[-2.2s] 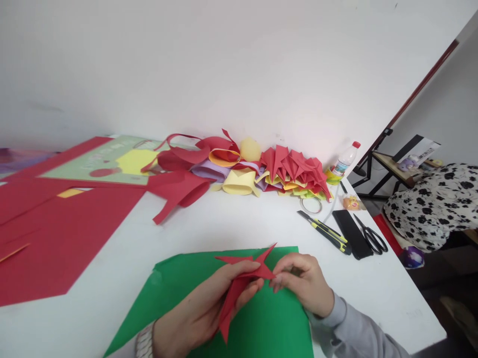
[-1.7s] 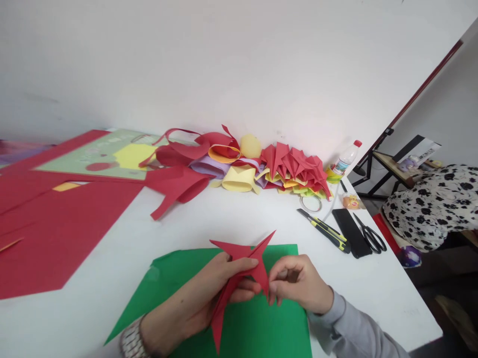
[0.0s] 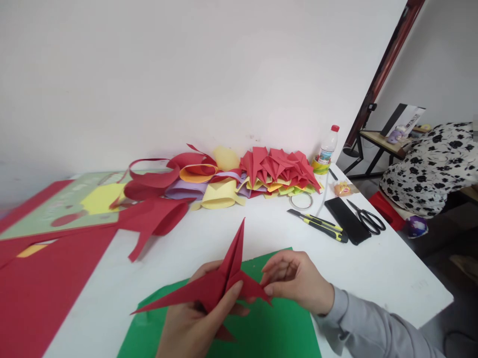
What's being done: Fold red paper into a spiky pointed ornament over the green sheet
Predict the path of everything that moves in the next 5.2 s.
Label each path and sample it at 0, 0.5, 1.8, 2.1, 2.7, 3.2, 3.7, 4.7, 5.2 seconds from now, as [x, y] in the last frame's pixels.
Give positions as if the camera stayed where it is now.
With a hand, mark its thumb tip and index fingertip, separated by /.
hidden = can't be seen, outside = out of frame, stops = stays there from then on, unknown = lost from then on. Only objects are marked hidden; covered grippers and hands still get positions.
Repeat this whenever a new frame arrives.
red folded paper ornament: [223, 281] [222, 282] [221, 273] [224, 281] [232, 272] [249, 274] [247, 285] [236, 287] [238, 288]
left hand: [253, 286]/[232, 267] [252, 279]/[232, 266] [246, 270]/[232, 262] [248, 278]/[227, 265] [246, 273]/[246, 279] [248, 276]/[255, 274] [249, 284]/[249, 277] [233, 285]/[221, 300] [233, 283]/[221, 298]
right hand: [261, 300]/[263, 275] [261, 298]/[264, 276] [269, 286]/[269, 280] [260, 280]/[262, 289] [263, 276]/[268, 282] [278, 266]/[281, 268] [273, 271]/[280, 273] [268, 297]/[259, 301] [266, 296]/[262, 298]

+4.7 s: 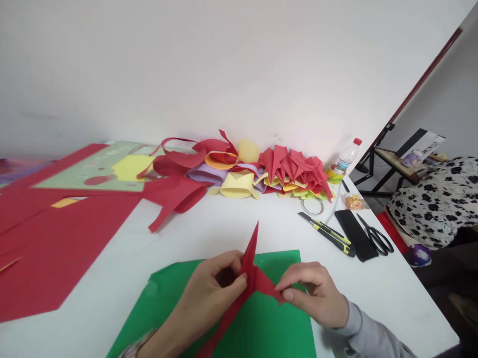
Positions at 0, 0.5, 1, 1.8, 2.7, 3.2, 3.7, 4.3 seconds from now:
red folded paper ornament: [251, 278] [252, 279] [247, 271] [251, 270] [260, 285] [275, 301] [276, 316] [272, 318]
left hand: [247, 276]/[235, 288] [247, 274]/[235, 286] [241, 268]/[232, 280] [246, 270]/[239, 285] [257, 277]/[240, 297] [269, 297]/[250, 327] [269, 289]/[267, 289] [265, 273]/[262, 273]
right hand: [282, 295]/[272, 297] [279, 294]/[274, 295] [277, 289]/[277, 278] [285, 271]/[280, 274] [277, 273]/[279, 272] [275, 271]/[277, 255] [271, 284]/[270, 278] [261, 291]/[265, 294]

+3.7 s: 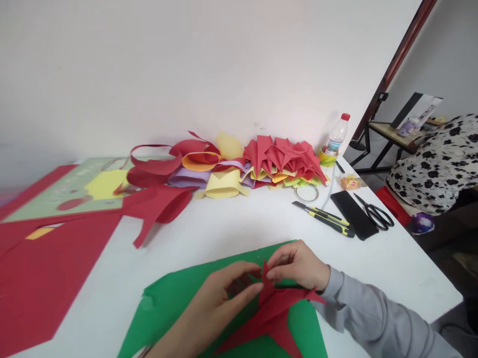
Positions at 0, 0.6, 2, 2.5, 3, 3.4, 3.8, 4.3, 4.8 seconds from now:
left hand: [264, 285]/[264, 284] [259, 269]/[257, 269] [259, 272]/[258, 272] [262, 271]/[259, 271] [263, 272]/[259, 272] [263, 272]/[264, 276] [252, 275]/[263, 281] [252, 278]/[268, 283] [256, 278]/[271, 277]
right hand: [264, 280]/[266, 272] [258, 287]/[263, 289] [260, 286]/[264, 290] [260, 286]/[261, 292] [259, 286]/[263, 293] [262, 285]/[258, 284] [263, 279]/[264, 286] stops

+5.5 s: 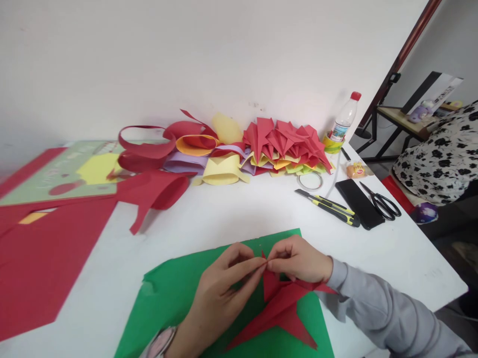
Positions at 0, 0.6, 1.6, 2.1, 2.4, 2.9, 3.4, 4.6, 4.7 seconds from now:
red folded paper ornament: [282, 305] [287, 305] [287, 306] [287, 306] [287, 305] [285, 305] [281, 304] [278, 279] [277, 271]
left hand: [260, 266]/[271, 266] [254, 267]/[270, 276] [273, 265]/[269, 273] [271, 265]/[268, 275] [259, 269]/[263, 278] [249, 294]/[269, 280] [270, 267]/[270, 277] [239, 260]/[252, 250] [226, 268]/[252, 247]
right hand: [267, 268]/[269, 272] [268, 273]/[269, 276] [266, 275]/[269, 279] [265, 273]/[269, 278] [266, 271]/[270, 276] [263, 269]/[270, 273] [260, 264]/[273, 269] [283, 234]/[287, 244] [286, 225]/[290, 237]

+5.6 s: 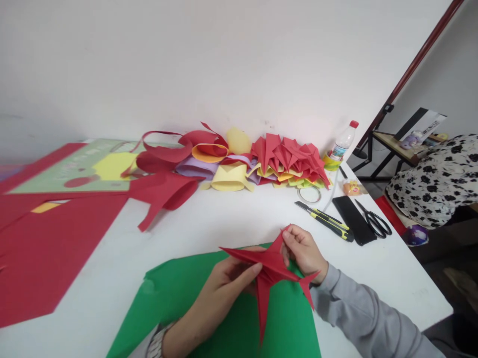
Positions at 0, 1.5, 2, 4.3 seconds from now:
red folded paper ornament: [269, 266] [237, 247] [234, 248] [234, 259]
left hand: [265, 264]/[269, 251] [259, 258]/[255, 259] [260, 261]/[256, 259] [256, 259]/[255, 259]
right hand: [282, 232]/[282, 244] [266, 284]/[257, 277] [269, 274]/[266, 274] [267, 262]/[268, 270]

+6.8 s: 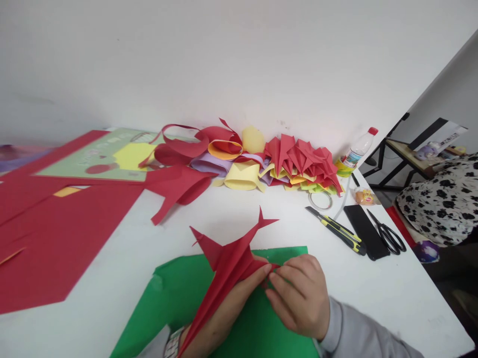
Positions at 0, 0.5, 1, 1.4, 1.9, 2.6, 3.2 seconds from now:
red folded paper ornament: [233, 264] [240, 264] [236, 263] [236, 262] [238, 262] [242, 260] [245, 257]
right hand: [275, 282]/[270, 276] [281, 271]/[273, 269] [286, 256]/[284, 264] [278, 267]/[274, 275] [272, 269]/[275, 282] [272, 268]/[272, 282] [275, 263]/[278, 281]

